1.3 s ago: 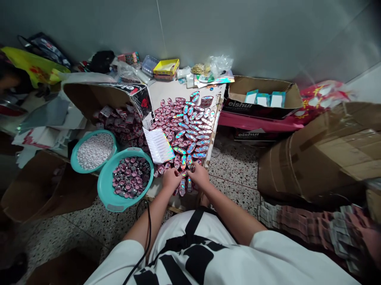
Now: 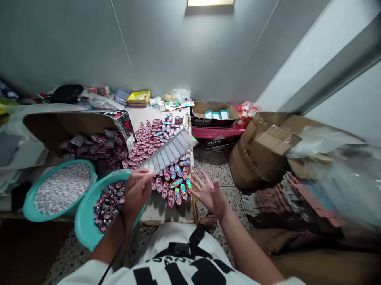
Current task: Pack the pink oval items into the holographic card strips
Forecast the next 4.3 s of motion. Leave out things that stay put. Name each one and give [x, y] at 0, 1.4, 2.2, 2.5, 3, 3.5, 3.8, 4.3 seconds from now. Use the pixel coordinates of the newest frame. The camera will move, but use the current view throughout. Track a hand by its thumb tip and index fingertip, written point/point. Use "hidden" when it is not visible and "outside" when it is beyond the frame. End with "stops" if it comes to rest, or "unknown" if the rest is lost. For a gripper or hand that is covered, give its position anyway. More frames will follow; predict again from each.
holographic sticker sheet: [168, 154] [195, 177] [219, 162] [217, 162] [210, 162] [200, 197] [192, 204] [187, 215]
left hand: [148, 180]/[154, 174] [182, 194]/[170, 186] [200, 203]/[201, 204] [200, 198]/[200, 184] [220, 208]/[227, 200] [198, 194]/[199, 189] [189, 202]/[191, 194] [185, 209]/[186, 200]
right hand: [211, 178]/[198, 171] [200, 180]/[196, 179] [210, 178]/[201, 177] [215, 179]/[213, 174] [219, 180]/[217, 183] [210, 190]/[208, 185] [209, 191]/[204, 190] [201, 196]/[198, 197]

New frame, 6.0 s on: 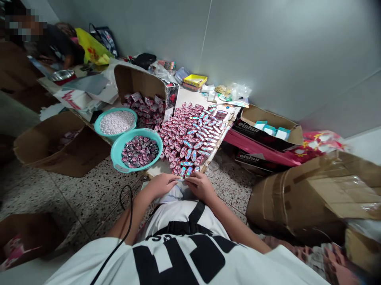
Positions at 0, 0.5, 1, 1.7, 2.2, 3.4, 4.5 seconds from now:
holographic sticker sheet: [174, 193] [174, 191] [177, 191] [175, 196] [170, 191] [132, 147] [140, 149]
small holographic sticker: hidden hidden hidden hidden hidden [189, 171] [177, 171]
left hand: [178, 182]/[182, 179] [175, 181]/[179, 178] [183, 185]/[184, 184] [181, 188]/[180, 188] [177, 182]/[177, 183] [145, 139]/[146, 138] [175, 176]/[172, 176]
right hand: [185, 181]/[183, 181] [189, 181]/[188, 177] [190, 184]/[186, 184] [186, 187]/[182, 185] [183, 179]/[179, 179] [191, 172]/[192, 175] [179, 163]/[180, 166]

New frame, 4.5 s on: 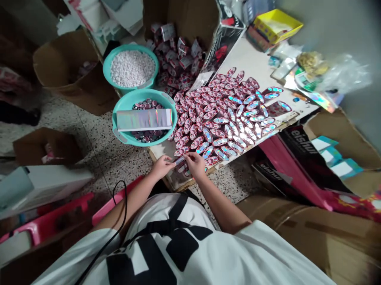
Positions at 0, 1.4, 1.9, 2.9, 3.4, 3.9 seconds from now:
holographic sticker sheet: [145, 120] [145, 120] [145, 120] [147, 119] [148, 133] [152, 169]
left hand: [176, 164]/[174, 162] [175, 165]/[170, 167] [176, 167]/[171, 165] [157, 117]/[155, 99] [173, 139]/[180, 138] [173, 175]/[185, 172]
right hand: [186, 155]/[186, 156] [185, 156]/[184, 159] [188, 157]/[188, 155] [195, 173]/[193, 172] [191, 173]/[194, 157] [190, 180]/[175, 172]

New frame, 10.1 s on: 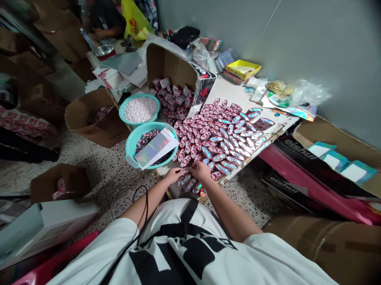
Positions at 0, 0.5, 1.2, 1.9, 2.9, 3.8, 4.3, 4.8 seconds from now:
holographic sticker sheet: [156, 148] [156, 148] [157, 146] [165, 174] [163, 192] [148, 147] stops
small holographic sticker: hidden hidden hidden hidden hidden [208, 185] [206, 173] [213, 167]
left hand: [184, 172]/[185, 170] [183, 172]/[184, 172] [156, 144]/[159, 139] [177, 167]/[183, 166] [171, 174]/[175, 173] [196, 174]/[198, 166] [202, 178]/[204, 182] unknown
right hand: [189, 168]/[193, 169] [189, 169]/[193, 169] [212, 176]/[211, 175] [192, 178]/[193, 165] [177, 185]/[174, 182] [211, 184]/[215, 186] [211, 169]/[213, 170] [217, 165]/[218, 167]

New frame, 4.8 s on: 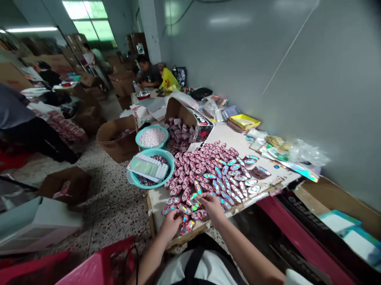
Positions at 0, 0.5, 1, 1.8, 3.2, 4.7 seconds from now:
small holographic sticker: [194, 197] [192, 190] [189, 192] [187, 193] [187, 194] hidden
right hand: [196, 195]/[199, 199] [193, 187]/[194, 189] [191, 187]/[192, 189] [191, 188]/[190, 190] [192, 189]/[192, 187] [202, 185]/[199, 186]

